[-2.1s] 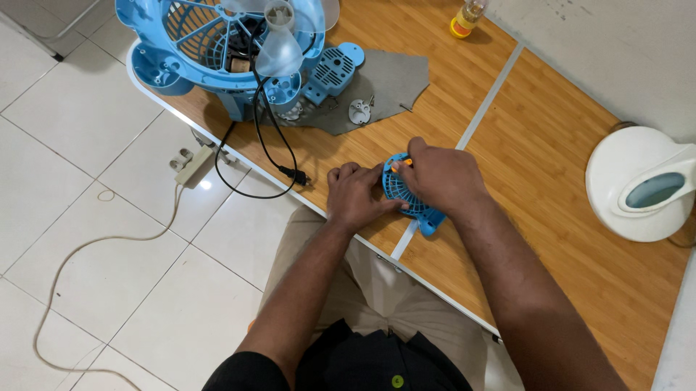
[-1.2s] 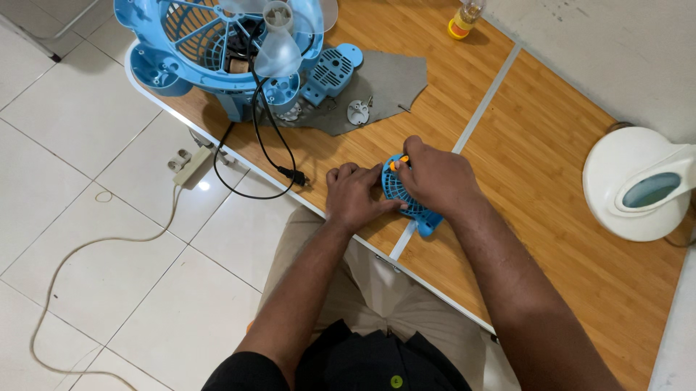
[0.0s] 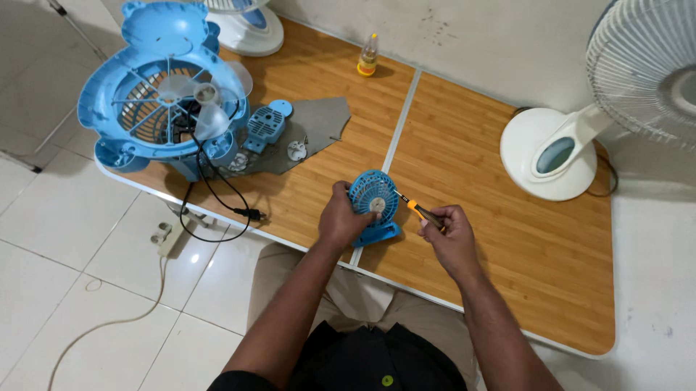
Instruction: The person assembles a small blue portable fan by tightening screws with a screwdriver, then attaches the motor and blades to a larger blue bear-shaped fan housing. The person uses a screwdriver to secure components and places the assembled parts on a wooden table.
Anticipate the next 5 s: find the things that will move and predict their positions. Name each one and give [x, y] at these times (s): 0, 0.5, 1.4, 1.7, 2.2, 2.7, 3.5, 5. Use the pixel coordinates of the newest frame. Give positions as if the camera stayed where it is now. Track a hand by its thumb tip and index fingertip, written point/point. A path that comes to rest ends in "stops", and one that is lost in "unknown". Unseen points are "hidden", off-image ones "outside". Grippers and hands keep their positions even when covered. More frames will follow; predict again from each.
small blue portable fan: [375, 206] [396, 209] stops
orange and black screwdriver: [420, 211] [432, 209] [434, 206] [429, 210] [431, 215] [426, 222] [430, 218] [425, 215]
left hand: [379, 217]/[349, 187] [400, 220]/[390, 178] [400, 219]/[397, 178] [400, 222]/[395, 181] [399, 226]/[397, 184] stops
right hand: [424, 221]/[433, 213] [436, 220]/[446, 210] [438, 220]/[438, 200] [437, 223]/[435, 205] [432, 225]/[442, 212] [427, 231]/[429, 224] [434, 224]/[435, 219] [424, 218]/[416, 224]

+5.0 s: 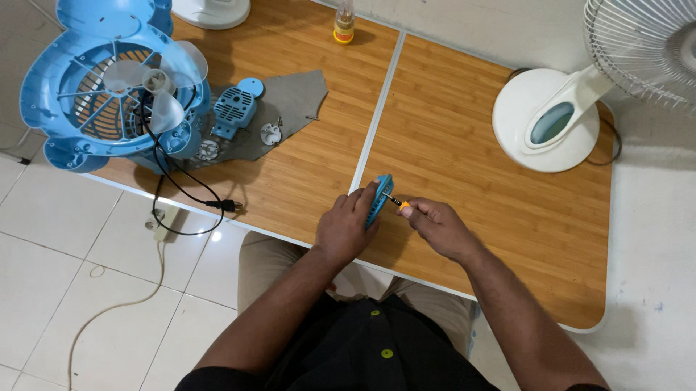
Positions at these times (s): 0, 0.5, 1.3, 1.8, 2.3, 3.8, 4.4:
small blue portable fan: [378, 201] [379, 201] [361, 205] [347, 194] [363, 193] [358, 177] [358, 177]
orange and black screwdriver: [406, 206] [410, 209] [410, 202] [408, 212] [417, 208] [426, 196] [403, 189]
left hand: [377, 223]/[373, 180] [376, 223]/[374, 181] [365, 214]/[339, 175] [339, 195]/[327, 176] [350, 196]/[341, 179] [279, 129]/[274, 128] [374, 171]/[376, 178]
right hand: [403, 211]/[397, 216] [402, 211]/[400, 207] [406, 206]/[403, 210] [407, 220]/[406, 213] [401, 209]/[402, 214] [412, 195]/[411, 194] [396, 195]/[393, 169]

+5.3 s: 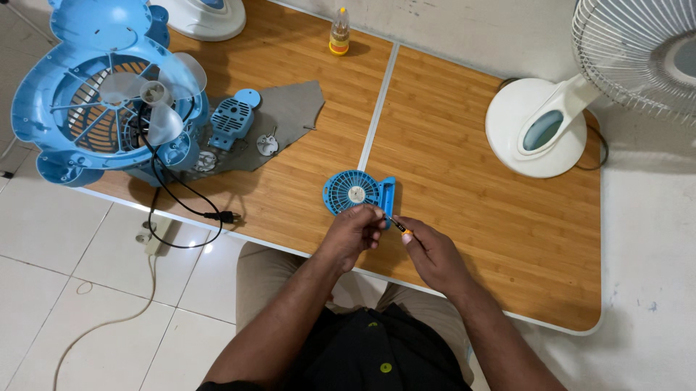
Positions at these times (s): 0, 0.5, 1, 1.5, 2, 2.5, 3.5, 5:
orange and black screwdriver: [407, 231] [409, 235] [409, 235] [410, 230] [416, 212] [401, 193] [385, 186] [375, 170]
left hand: [378, 211]/[381, 218] [382, 213]/[386, 218] [383, 216]/[387, 217] [381, 216]/[386, 215] [374, 224]/[336, 178] [367, 228]/[331, 179] [369, 226]/[331, 178] [368, 221]/[329, 177]
right hand: [406, 238]/[398, 221] [408, 240]/[401, 222] [405, 240]/[399, 219] [413, 240]/[405, 216] [414, 219]/[417, 203] [403, 200]/[400, 188] [390, 192]/[387, 182] [367, 170]/[387, 163]

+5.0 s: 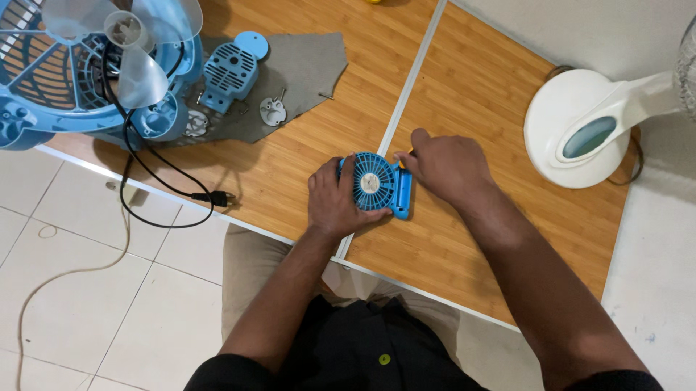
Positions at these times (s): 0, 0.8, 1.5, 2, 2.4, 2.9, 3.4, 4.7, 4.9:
orange and black screwdriver: [409, 159] [404, 162] [408, 161] [410, 155] [407, 151] [409, 155] [405, 149] [455, 195] [454, 201]
left hand: [388, 213]/[350, 157] [385, 212]/[348, 156] [385, 212]/[347, 156] [385, 212]/[347, 155] [386, 212]/[347, 154] [386, 211]/[348, 154] [387, 208]/[348, 152] [378, 218]/[349, 158] [383, 228]/[349, 165]
right hand: [400, 158]/[425, 152] [404, 151]/[427, 152] [407, 156]/[430, 152] [403, 161]/[422, 148] [403, 160]/[420, 151] [401, 164]/[416, 152] [399, 158]/[419, 149] [449, 207]/[457, 188] [445, 210]/[458, 189]

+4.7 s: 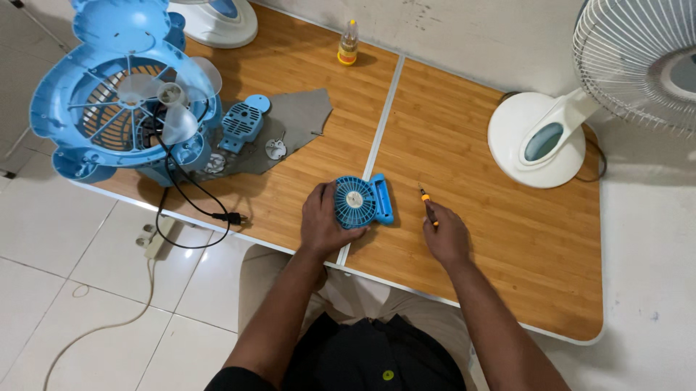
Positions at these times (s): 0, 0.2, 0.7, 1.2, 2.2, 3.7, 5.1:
small blue portable fan: [362, 201] [363, 204] [397, 212] [434, 206] [388, 143] [303, 43] [292, 25]
left hand: [363, 229]/[333, 181] [365, 232]/[331, 182] [398, 237]/[354, 183] [390, 193]/[390, 183] [357, 152]/[357, 138] [293, 84]/[277, 69] [309, 100]/[289, 80]
right hand: [426, 218]/[429, 202] [421, 220]/[429, 201] [412, 227]/[426, 181] [459, 207]/[430, 211] [401, 161]/[399, 155] [324, 93]/[341, 71] [328, 124]/[331, 94]

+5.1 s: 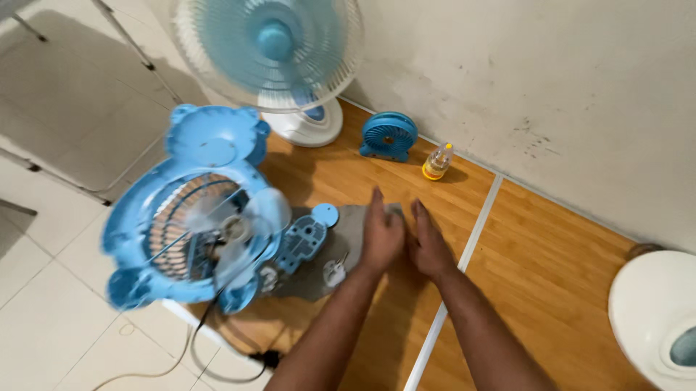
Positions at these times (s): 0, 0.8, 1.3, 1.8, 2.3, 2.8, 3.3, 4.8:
blue bear-shaped fan housing with blades and cord: [198, 217] [198, 217] [198, 217] [219, 219] [224, 229] [269, 261] [438, 320] [551, 335]
left hand: [395, 212]/[376, 186] [263, 303]/[256, 288] [151, 269]/[120, 268] [162, 227]/[164, 223] [173, 246]/[163, 238] [205, 276]/[191, 259] [377, 325]/[349, 291] [491, 310]/[460, 280]
right hand: [409, 233]/[419, 201] [370, 305]/[376, 286] [329, 257]/[332, 245] [295, 229]/[302, 210] [306, 239]/[302, 227] [370, 271]/[363, 253] [532, 338]/[508, 321] [619, 365]/[602, 341]

